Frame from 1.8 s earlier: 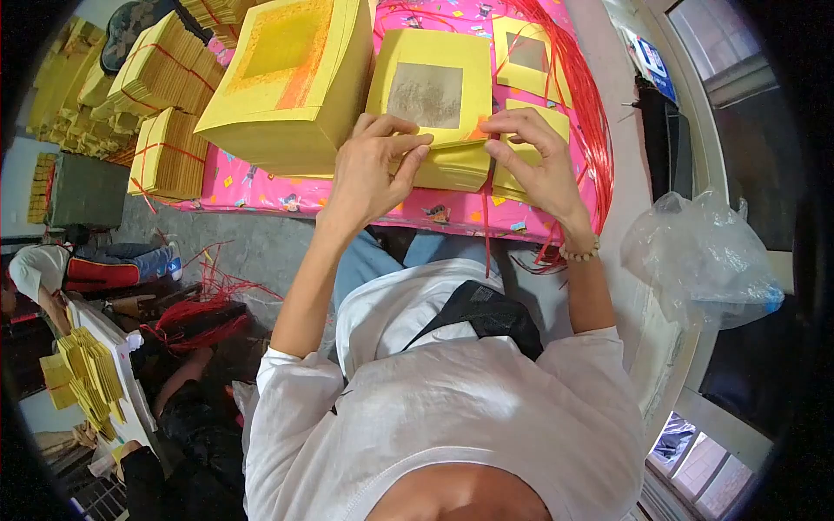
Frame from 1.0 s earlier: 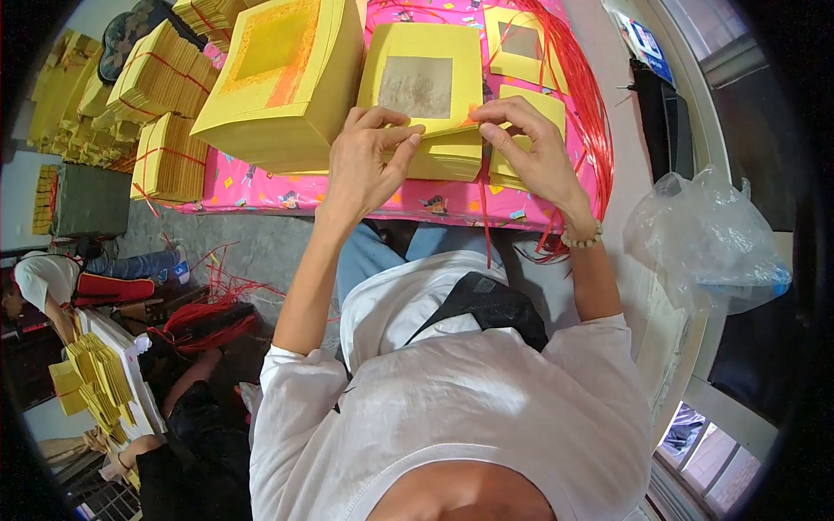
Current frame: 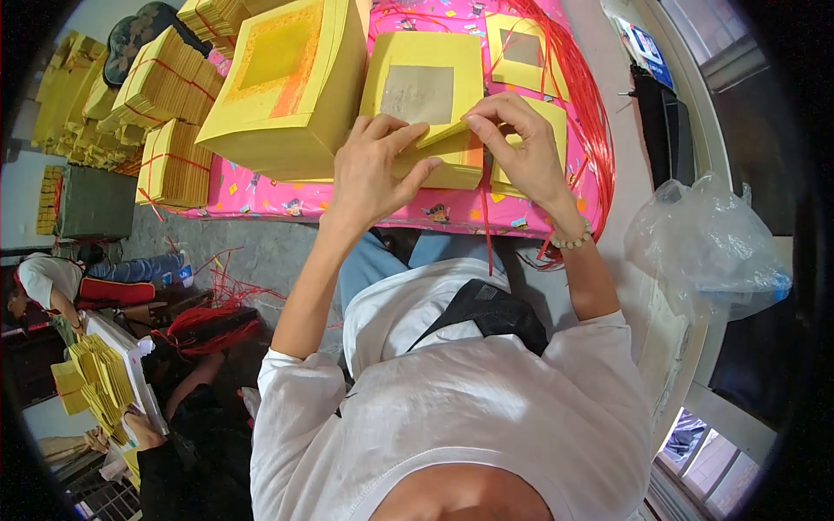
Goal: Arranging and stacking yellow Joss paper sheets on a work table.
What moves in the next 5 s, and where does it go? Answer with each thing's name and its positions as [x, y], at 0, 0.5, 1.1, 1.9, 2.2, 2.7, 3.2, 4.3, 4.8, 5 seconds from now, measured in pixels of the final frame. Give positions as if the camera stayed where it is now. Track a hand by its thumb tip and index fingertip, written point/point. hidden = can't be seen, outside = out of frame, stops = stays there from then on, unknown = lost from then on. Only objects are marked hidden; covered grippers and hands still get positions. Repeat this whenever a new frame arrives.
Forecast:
yellow joss paper sheets with silver square: [422, 89] [461, 74] [469, 76] [475, 87] [477, 93] [480, 94] [492, 107] [519, 134] [553, 120] [554, 118]
left hand: [422, 155]/[424, 134] [392, 117]/[400, 95] [426, 106]/[422, 74] [456, 75]/[451, 70] [460, 75]/[451, 84] [464, 81]/[462, 73] [469, 106]/[464, 74] [499, 117]/[500, 93] [537, 98]/[535, 80] [538, 97]/[536, 79]
right hand: [473, 125]/[473, 120] [478, 106]/[516, 46] [463, 137]/[463, 68] [486, 95]/[483, 73] [492, 91]/[479, 82] [493, 103]/[486, 79] [508, 105]/[498, 89] [547, 127]/[533, 124] [576, 135]/[562, 131] [573, 143]/[562, 138]

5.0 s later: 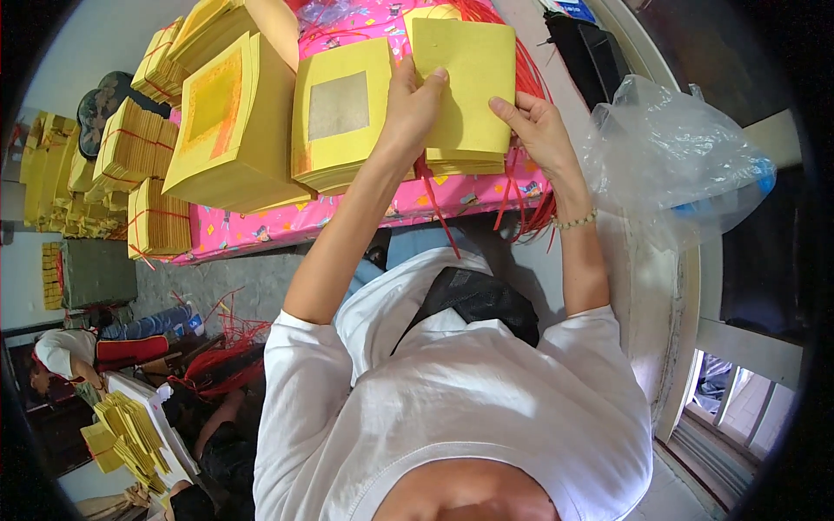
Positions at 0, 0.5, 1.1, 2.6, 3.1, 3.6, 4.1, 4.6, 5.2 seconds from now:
yellow joss paper sheets with silver square: [464, 85] [474, 101] [470, 118] [409, 101] stops
yellow joss paper sheets with silver square: [339, 106] [339, 106] [339, 106] [339, 106] [348, 104] [349, 103] [346, 92] [370, 90] [388, 80]
left hand: [444, 71]/[442, 56] [450, 91]/[438, 87] [447, 111]/[440, 105] [361, 165]/[354, 133] [361, 161]/[361, 146] [358, 157]/[359, 145] [340, 139]/[343, 116] [325, 124]/[337, 105] [344, 102]/[310, 71]
right hand: [492, 103]/[485, 103] [494, 126]/[493, 133] [489, 144]/[503, 135] [427, 132]/[423, 103] [404, 143]/[406, 137] [404, 133]/[405, 132] [385, 107]/[387, 94] [381, 139]/[391, 48] [373, 121]/[382, 66]

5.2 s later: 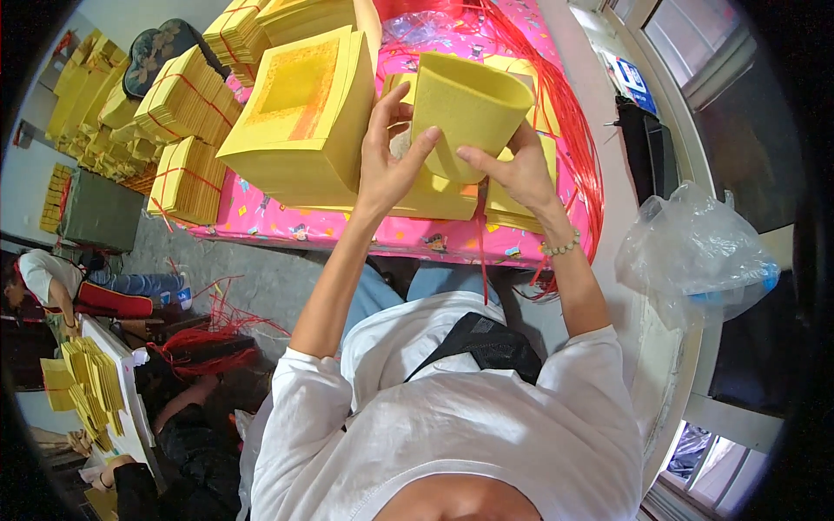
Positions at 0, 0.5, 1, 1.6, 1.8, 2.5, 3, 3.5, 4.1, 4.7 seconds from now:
yellow joss paper sheets with silver square: [469, 120] [479, 130] [479, 134] [488, 147] [494, 161] [483, 204] [471, 212] [462, 210] [464, 190] [537, 154]
left hand: [436, 130]/[408, 88] [459, 114]/[457, 107] [461, 118]/[463, 115] [470, 147]/[466, 118] [470, 167]/[466, 136] [459, 198]/[457, 169] [450, 201]/[449, 177] [441, 202]/[438, 179] [441, 184]/[431, 152] [524, 138]/[505, 122]
right hand: [460, 158]/[476, 107] [485, 128]/[487, 107] [485, 129]/[484, 116] [489, 156]/[495, 123] [497, 170]/[502, 140] [525, 166]/[511, 160] [511, 197]/[504, 194] [487, 232]/[481, 223] [490, 239]/[483, 232] [557, 173]/[553, 174]

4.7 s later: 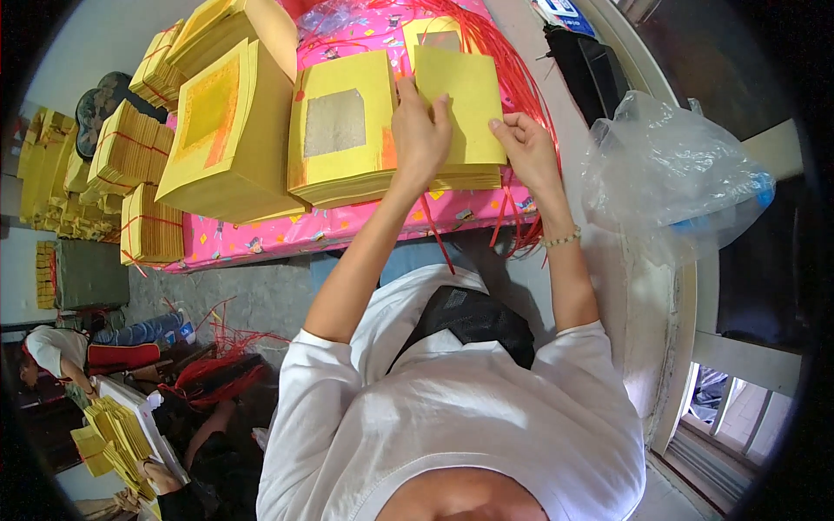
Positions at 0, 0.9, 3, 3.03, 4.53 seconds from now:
yellow joss paper sheets with silver square: [461, 107] [465, 134] [442, 111] stops
yellow joss paper sheets with silver square: [336, 122] [336, 122] [334, 120] [334, 120] [362, 114]
left hand: [443, 94]/[420, 83] [447, 128]/[432, 119] unknown
right hand: [491, 121]/[490, 123] [475, 130]/[483, 98] [396, 151]/[399, 146] [397, 151]/[399, 146] [370, 156]/[369, 103]

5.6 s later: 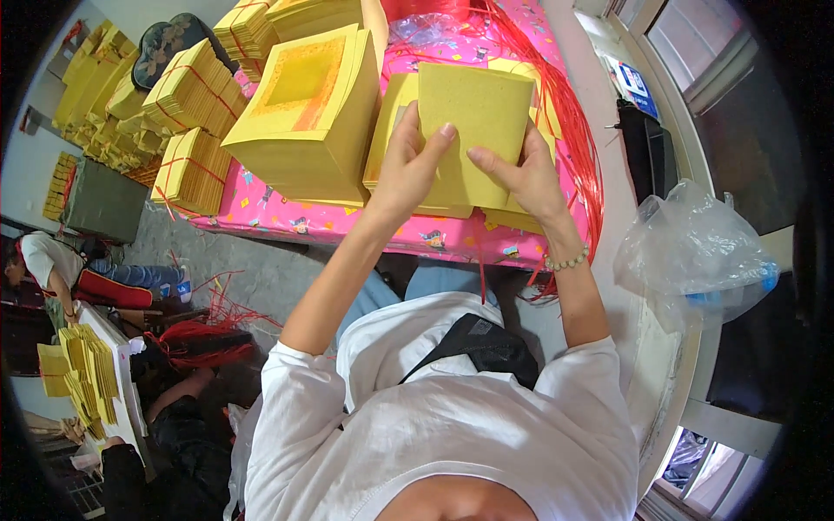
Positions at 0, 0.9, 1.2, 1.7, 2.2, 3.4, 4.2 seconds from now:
yellow joss paper sheets with silver square: [472, 133] [484, 187] [485, 185] [521, 152] [544, 159] [541, 180] [527, 158]
left hand: [456, 125]/[448, 92] [452, 179]/[447, 144] [447, 170]/[438, 133] [475, 126]/[471, 104] [495, 131]/[493, 112] [512, 164]/[501, 144] [466, 196]/[477, 163]
right hand: [475, 148]/[484, 111] [522, 151]/[513, 143] [499, 172]/[493, 165] [519, 169]/[513, 163] [543, 170]/[538, 169] [535, 160]/[552, 141] [535, 160]/[548, 136]

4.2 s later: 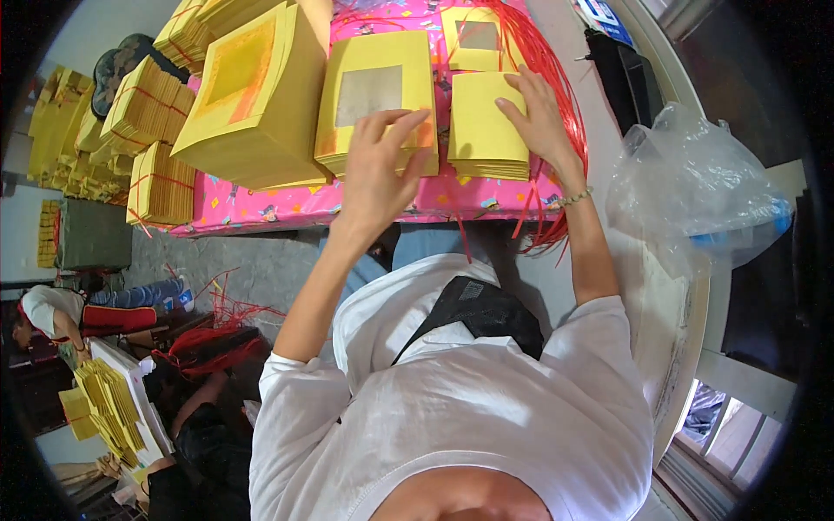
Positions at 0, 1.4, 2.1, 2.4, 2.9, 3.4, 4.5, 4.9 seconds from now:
yellow joss paper sheets with silver square: [371, 96] [358, 95] [362, 94] [360, 81] [383, 79] [380, 96] [404, 97] [400, 101]
left hand: [423, 153]/[427, 115] [381, 142]/[382, 132] [381, 142]/[380, 130] [364, 125]/[372, 104] [359, 121]/[366, 98] [372, 105]/[341, 65] [384, 83]/[395, 75] [387, 106]/[377, 76]
right hand: [499, 103]/[510, 76] [428, 122]/[434, 121] [428, 114]/[432, 113] [410, 92]/[417, 83] [395, 129]/[409, 50] [398, 128]/[401, 78] [422, 93]/[417, 76] [428, 105]/[422, 83]

